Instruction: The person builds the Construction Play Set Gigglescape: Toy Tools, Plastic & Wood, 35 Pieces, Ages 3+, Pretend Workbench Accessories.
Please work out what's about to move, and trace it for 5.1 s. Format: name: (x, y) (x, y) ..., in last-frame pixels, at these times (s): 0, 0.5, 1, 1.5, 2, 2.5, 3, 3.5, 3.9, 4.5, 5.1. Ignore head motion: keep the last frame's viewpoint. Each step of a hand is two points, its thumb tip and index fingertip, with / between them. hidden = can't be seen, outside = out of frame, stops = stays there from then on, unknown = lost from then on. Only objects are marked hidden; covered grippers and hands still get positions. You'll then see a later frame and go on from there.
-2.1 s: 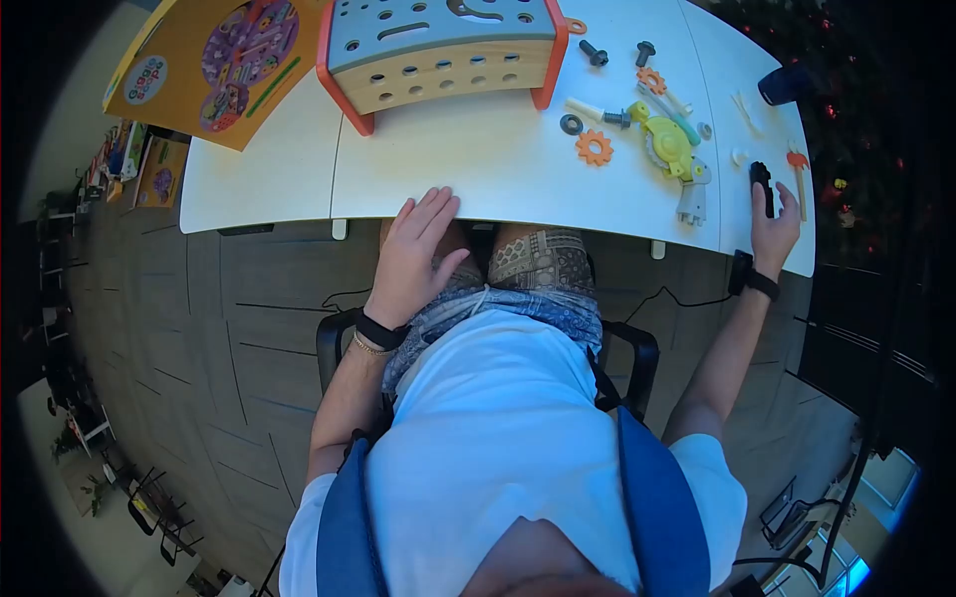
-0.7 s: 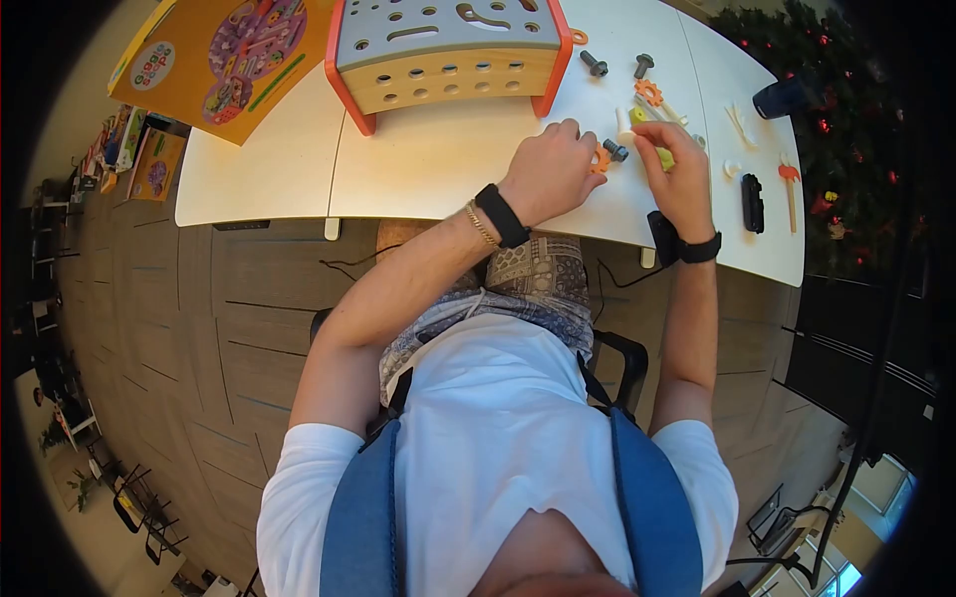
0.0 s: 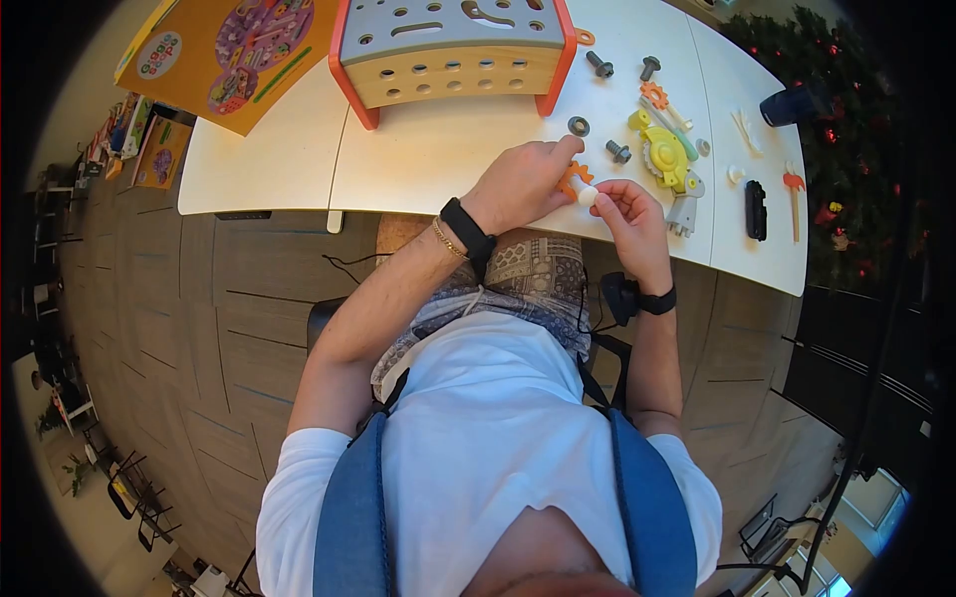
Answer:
toy workbench with red ends: (453, 48) (453, 48) (453, 48) (452, 44) (448, 49) (449, 45) (447, 49) (438, 33) (449, 33) (463, 31) (436, 37)
orange gear: (575, 181) (531, 172) (429, 122) (404, 111) (405, 113) (434, 104) (423, 82) (427, 79) (429, 74) hidden hidden
long white bolt: (586, 193) (531, 176) (425, 104) (397, 98) (399, 101) (429, 92) (428, 93) (432, 90) (432, 86) hidden hidden
left hand: (566, 191)/(574, 148) (525, 188)/(517, 127) (406, 113)/(346, 25) (409, 123)/(368, 36) (410, 128)/(370, 42) (437, 117)/(373, 45) (413, 107)/(377, 57) (400, 94)/(379, 51) (403, 88)/(385, 43) (441, 78)/(479, 15) (408, 94)/(424, 25)
right hand: (597, 192)/(592, 184) (531, 183)/(536, 158) (432, 137)/(437, 109) (417, 118)/(412, 94) (420, 123)/(415, 97) (444, 113)/(441, 85) (441, 82)/(455, 21) (429, 94)/(433, 31) (434, 85)/(442, 28) (558, 203)/(566, 180) (619, 162)/(626, 143)

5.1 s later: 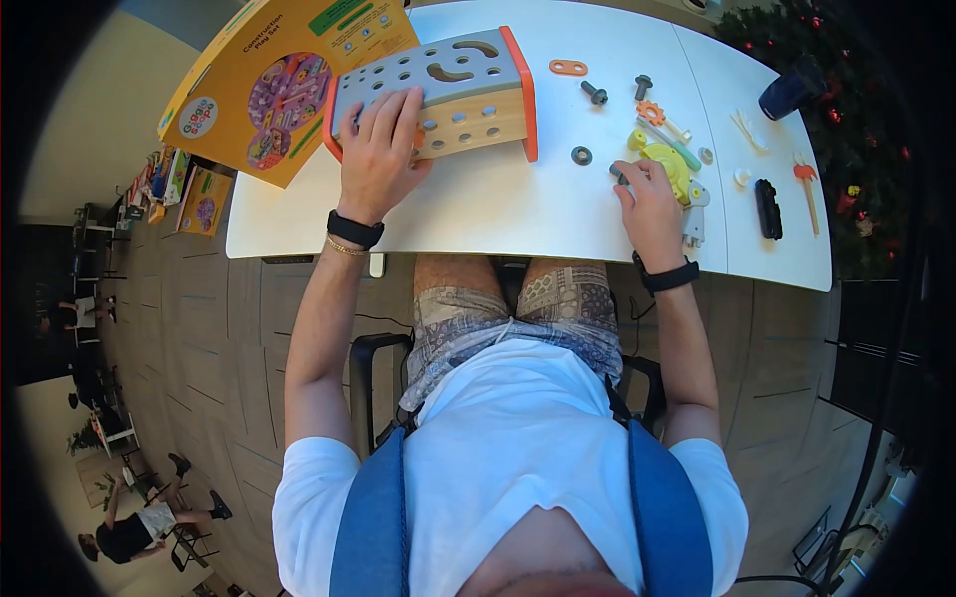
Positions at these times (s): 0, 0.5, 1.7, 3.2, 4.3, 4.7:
toy workbench with red ends: (433, 94) (408, 114) (395, 116) (395, 116) (408, 107) (404, 112)
gray bolt: (620, 175) (592, 163) (544, 184) (414, 127) hidden hidden
gray nut: (581, 155) (578, 155) (541, 206) (460, 128) (524, 219) (542, 207)
left hand: (420, 145)/(421, 85) (422, 162)/(410, 111) (528, 216)/(523, 184) (397, 129)/(388, 121) (433, 124)/(468, 79) (428, 124)/(435, 42)
right hand: (619, 183)/(622, 164) (586, 169)/(587, 150) (537, 195)/(534, 178) (453, 140)/(482, 152) (515, 221)/(522, 212) (521, 223)/(538, 204)

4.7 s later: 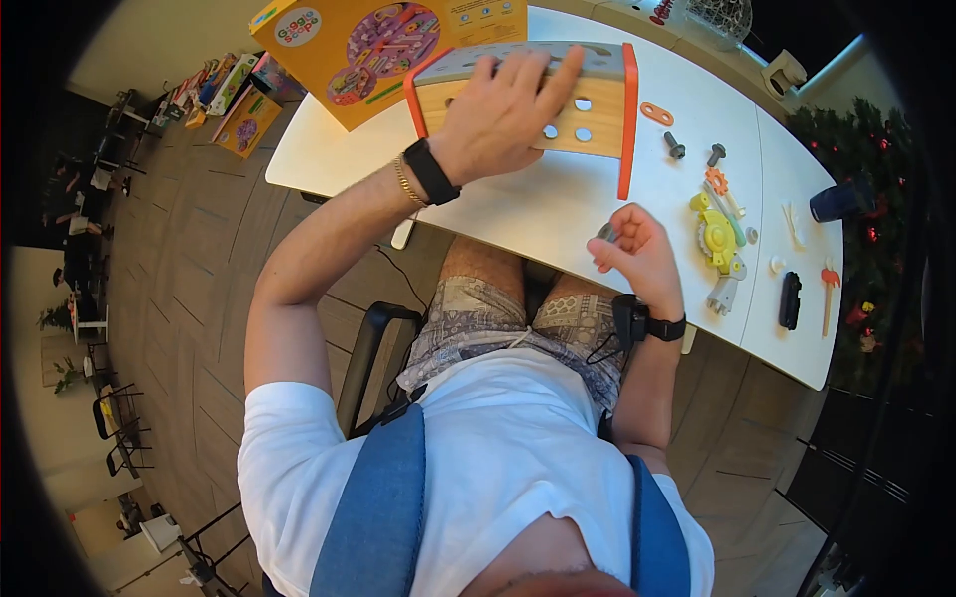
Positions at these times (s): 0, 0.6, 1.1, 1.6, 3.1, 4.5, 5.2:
toy workbench with red ends: (523, 101) (595, 214) (595, 229) stops
gray bolt: hidden (525, 160) (530, 183) (524, 193) (520, 195) (516, 191) (523, 203)
gray nut: (606, 234) (571, 193) (561, 196) (559, 199) (546, 199) (574, 202) (556, 207)
left hand: (533, 121)/(580, 51) (554, 211)/(548, 127) (549, 238)/(558, 146) (545, 250)/(553, 152) (548, 247)/(547, 155) (548, 242)/(548, 157) (550, 253)/(545, 157)
right hand: (588, 243)/(607, 231) (568, 207)/(589, 178) (553, 207)/(563, 172) (555, 211)/(555, 194) (552, 219)/(557, 193) (575, 215)/(574, 194) (568, 201)/(549, 173)

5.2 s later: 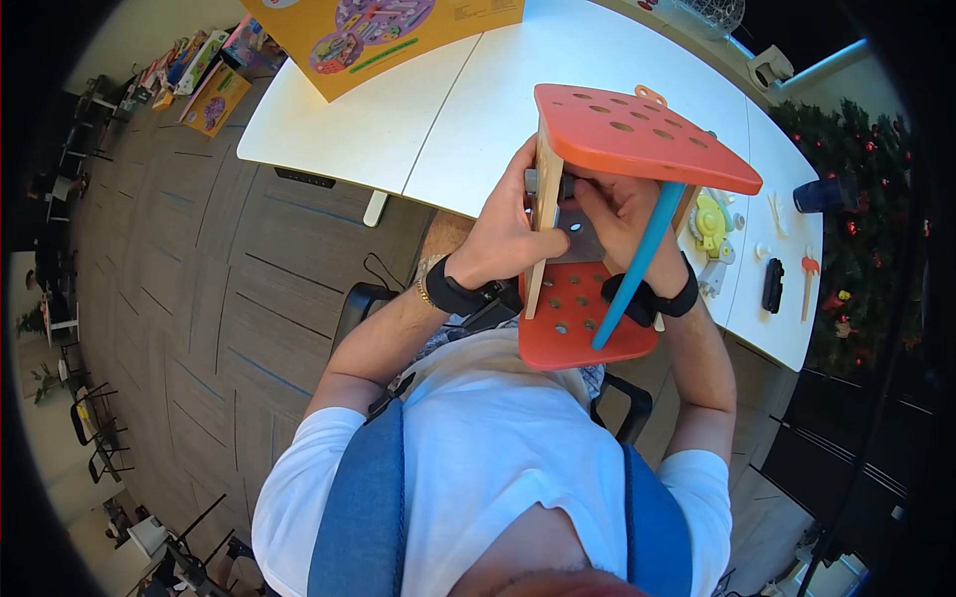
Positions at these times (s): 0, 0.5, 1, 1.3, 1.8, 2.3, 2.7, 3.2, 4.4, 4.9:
toy workbench with red ends: (605, 218) (604, 217) (606, 215) (606, 216) (606, 217) (612, 216) (614, 213) (628, 185) (537, 118) (537, 115)
gray bolt: (532, 181) (527, 175) (530, 174) (530, 174) (529, 178) (532, 179) (533, 178) (540, 165) hidden (569, 155)
short white screw: (760, 252) (760, 252) (760, 252) (760, 252) (760, 252) (760, 252) (760, 252) hidden (766, 253) (775, 219)
left hand: (561, 233)/(554, 134) (554, 230)/(558, 130) (561, 229)/(565, 137) (556, 228)/(552, 134) (557, 229)/(553, 133) (561, 231)/(551, 129) (567, 238)/(553, 123) (590, 238)/(568, 84) (564, 143)/(609, 124) (576, 162)/(588, 109)
right hand: (579, 181)/(560, 151) (562, 187)/(557, 157) (567, 163)/(556, 163) (569, 166)/(565, 151) (562, 177)/(561, 146) (573, 160)/(560, 173) (569, 182)/(559, 179) (632, 184)/(611, 168) (756, 243)/(767, 245) (775, 219)/(772, 216)

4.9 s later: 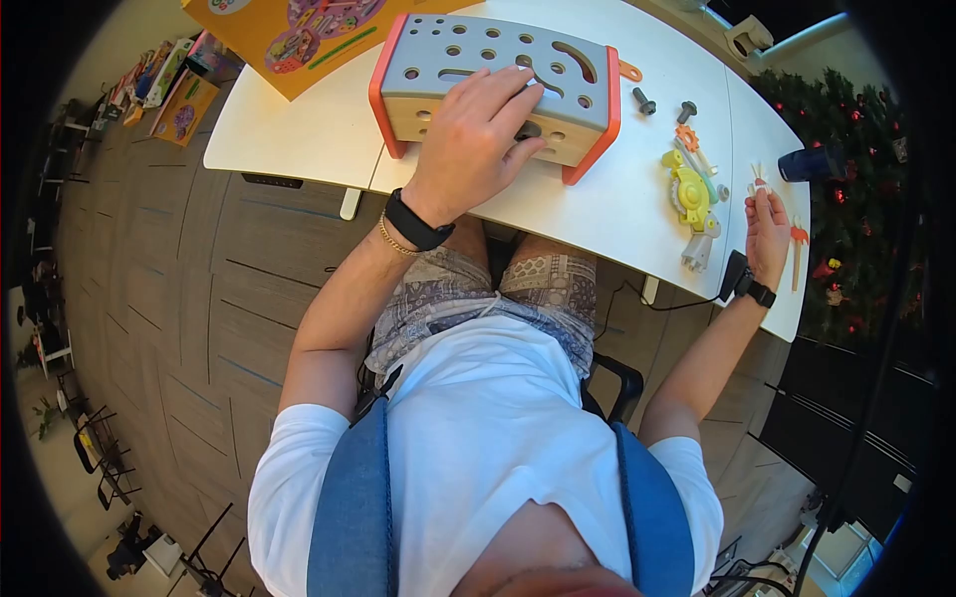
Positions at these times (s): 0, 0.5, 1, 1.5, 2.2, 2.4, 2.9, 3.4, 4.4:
short white screw: (759, 188) (653, 104) (609, 85) (614, 84) (605, 81) (605, 82) (604, 82) (605, 83) hidden
green-handled toy screwdriver: (704, 178) (704, 178) (704, 178) (704, 178) (724, 156) (738, 80) (655, 36) (644, 39) (639, 41)
left hand: (538, 140)/(545, 83) (578, 120)/(581, 72) (614, 94)/(633, 48) (609, 91)/(607, 69) (601, 85)/(600, 63) (600, 84)/(601, 63) (596, 85)/(601, 67) (595, 86)/(602, 71) (617, 67)/(615, 41)
right hand: (759, 189)/(756, 185) (679, 82)/(648, 102) (617, 55)/(632, 88) (727, 183)/(737, 192) (747, 168)/(751, 162) (788, 91)/(783, 71) (709, 26)/(695, 13) (705, 25)/(689, 18) (672, 19)/(681, 9)

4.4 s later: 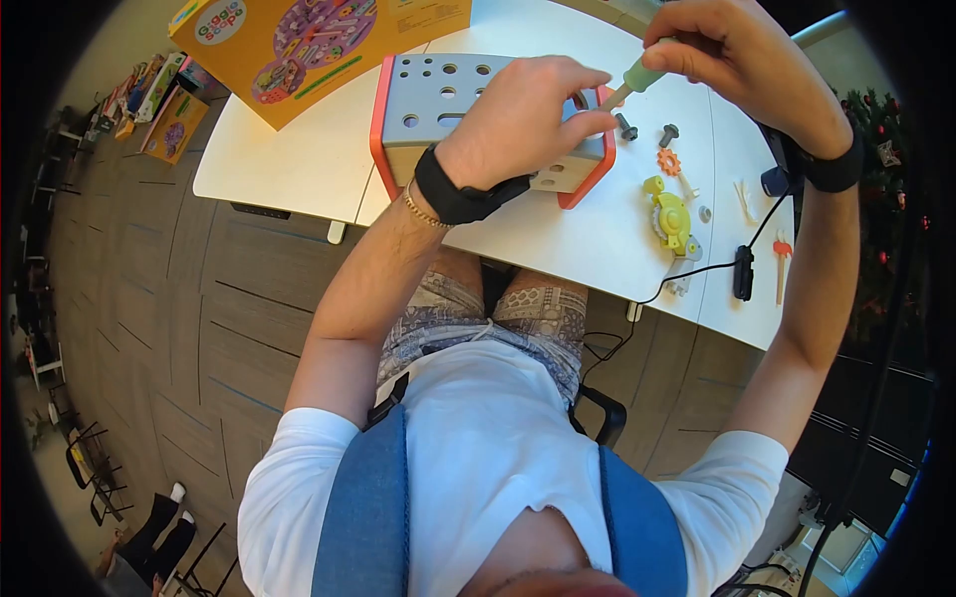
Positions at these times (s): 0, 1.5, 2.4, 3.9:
green-handled toy screwdriver: (629, 87) (621, 93) (621, 97) (591, 203)
left hand: (605, 110)/(604, 81) (608, 120)/(608, 109) (615, 116)/(624, 95) (537, 181)/(536, 126)
right hand: (664, 66)/(673, 54) (650, 70)/(654, 44) (639, 79)/(662, 80) (602, 167)/(609, 175)

